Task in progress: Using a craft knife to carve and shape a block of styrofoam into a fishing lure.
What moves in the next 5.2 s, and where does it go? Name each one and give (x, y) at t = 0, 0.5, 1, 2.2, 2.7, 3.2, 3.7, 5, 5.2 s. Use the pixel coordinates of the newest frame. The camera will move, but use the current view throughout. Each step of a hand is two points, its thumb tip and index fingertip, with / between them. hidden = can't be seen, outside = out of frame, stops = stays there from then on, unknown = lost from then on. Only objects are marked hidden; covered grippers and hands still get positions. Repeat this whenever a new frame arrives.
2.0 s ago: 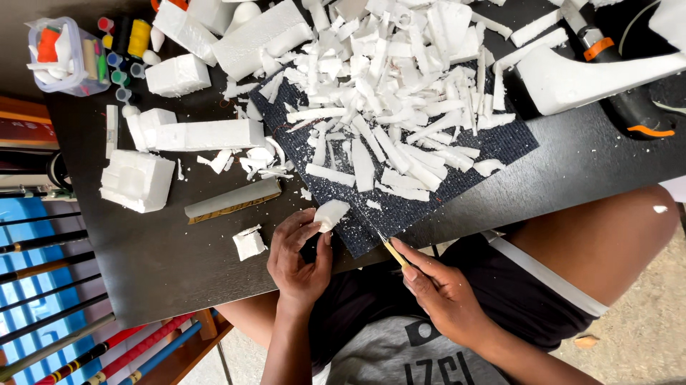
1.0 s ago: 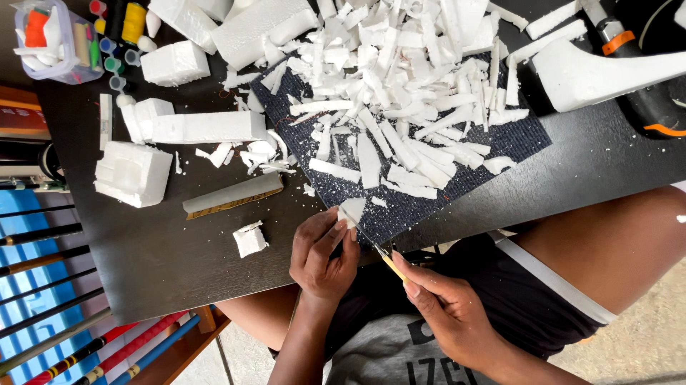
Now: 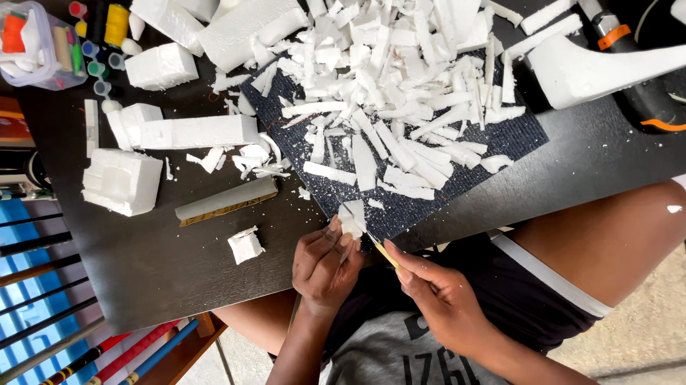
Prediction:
yellow-handled craft knife: (379, 247) (378, 242) (381, 238) (403, 234) (398, 242) (376, 263) (379, 266) (390, 264) (379, 248)
small carved white styrofoam piece: (352, 218) (349, 218) (349, 217) (336, 218) (335, 218) (340, 221) (345, 226) (354, 228) (353, 229)
left hand: (355, 239)/(348, 239) (351, 236)/(343, 237) (350, 234)/(342, 236) (336, 236)/(322, 225) (334, 228)/(321, 219) (341, 238)/(326, 231) (343, 250)/(328, 231) (356, 251)/(343, 241) (358, 252)/(343, 243)
right hand: (405, 278)/(387, 244) (400, 267)/(383, 237) (399, 259)/(383, 232) (428, 258)/(409, 230) (423, 270)/(405, 237) (402, 294)/(383, 259) (405, 296)/(384, 264) (414, 292)/(393, 262) (401, 274)/(383, 245)

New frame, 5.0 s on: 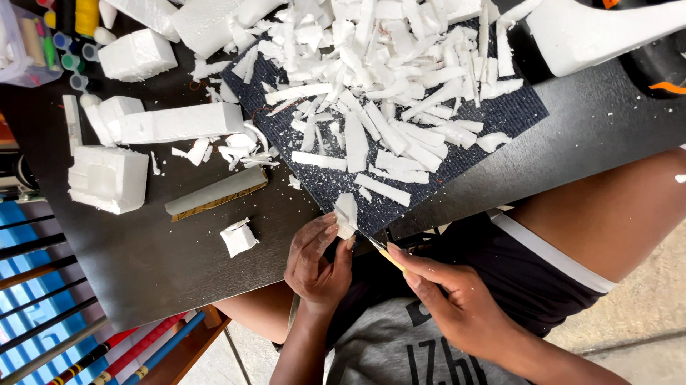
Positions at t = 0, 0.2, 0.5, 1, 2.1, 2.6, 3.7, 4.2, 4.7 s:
yellow-handled craft knife: (383, 251) (371, 235) (377, 239) (393, 241) (379, 259) (384, 259) (383, 254) (387, 249) (388, 240)
right hand: (408, 279)/(387, 248) (394, 261)/(375, 231) (400, 261)/(382, 235) (415, 267)/(398, 239) (407, 288)/(384, 259) (410, 287)/(390, 256) (409, 285)/(389, 255) (412, 276)/(393, 245) (415, 265)/(394, 235)

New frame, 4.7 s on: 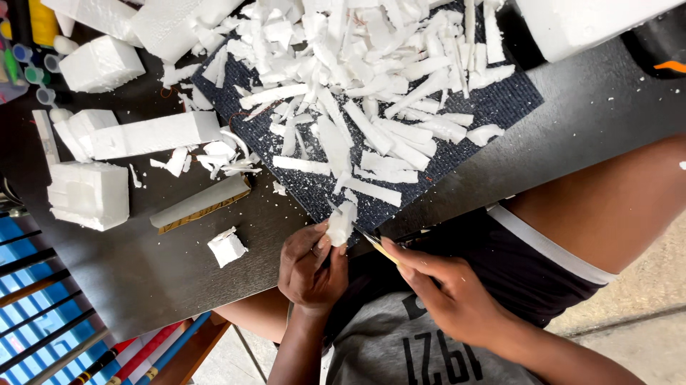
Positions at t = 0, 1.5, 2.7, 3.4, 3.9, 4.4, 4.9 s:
yellow-handled craft knife: (377, 246) (400, 244) (380, 272) (376, 271) (364, 257) (369, 247) (371, 239)
right hand: (406, 272)/(384, 240) (426, 269)/(404, 238) (412, 303)/(386, 269) (407, 303)/(384, 272) (395, 287)/(370, 254) (398, 273)/(372, 244) (398, 262)/(374, 235)

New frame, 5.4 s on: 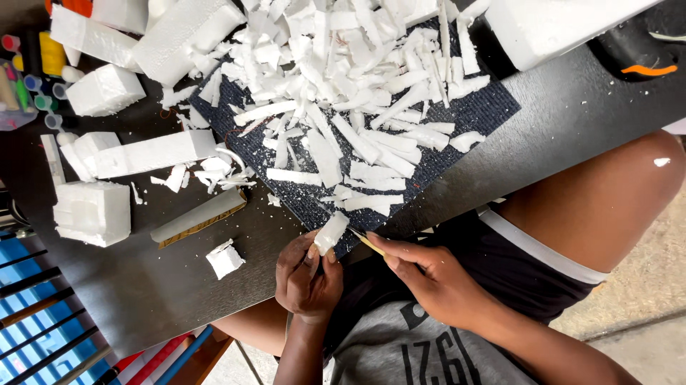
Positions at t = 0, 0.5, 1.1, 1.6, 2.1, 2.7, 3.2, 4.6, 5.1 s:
yellow-handled craft knife: (367, 241) (373, 242) (381, 236) (380, 245) (363, 271) (357, 266) (360, 253) (367, 240) (375, 242)
right hand: (389, 260)/(367, 238) (395, 261)/(375, 237) (408, 256)/(385, 231) (409, 270)/(384, 239) (393, 300)/(366, 270) (387, 293)/(361, 267) (386, 279)/(363, 251) (388, 256)/(367, 235) (395, 259)/(374, 237)

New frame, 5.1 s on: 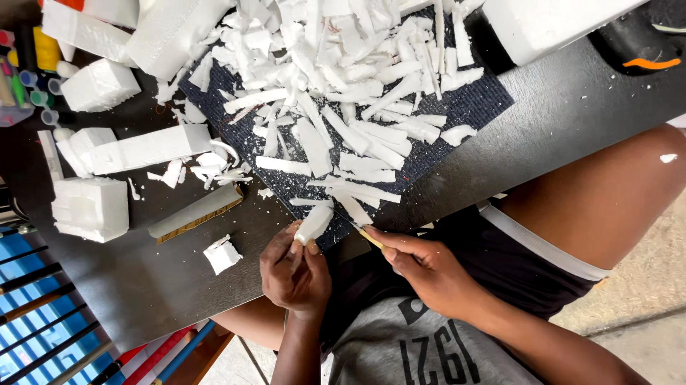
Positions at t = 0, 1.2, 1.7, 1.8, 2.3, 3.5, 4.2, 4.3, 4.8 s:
yellow-handled craft knife: (368, 235) (350, 267) (346, 269) (340, 262) (343, 260) (357, 250) (365, 257) (363, 254) (358, 247)
right hand: (386, 252)/(366, 230) (382, 295)/(355, 265) (378, 293)/(351, 264) (373, 289)/(347, 258) (374, 286)/(348, 252) (380, 269)/(356, 244) (391, 278)/(367, 252) (387, 274)/(364, 249) (379, 265)/(358, 241)

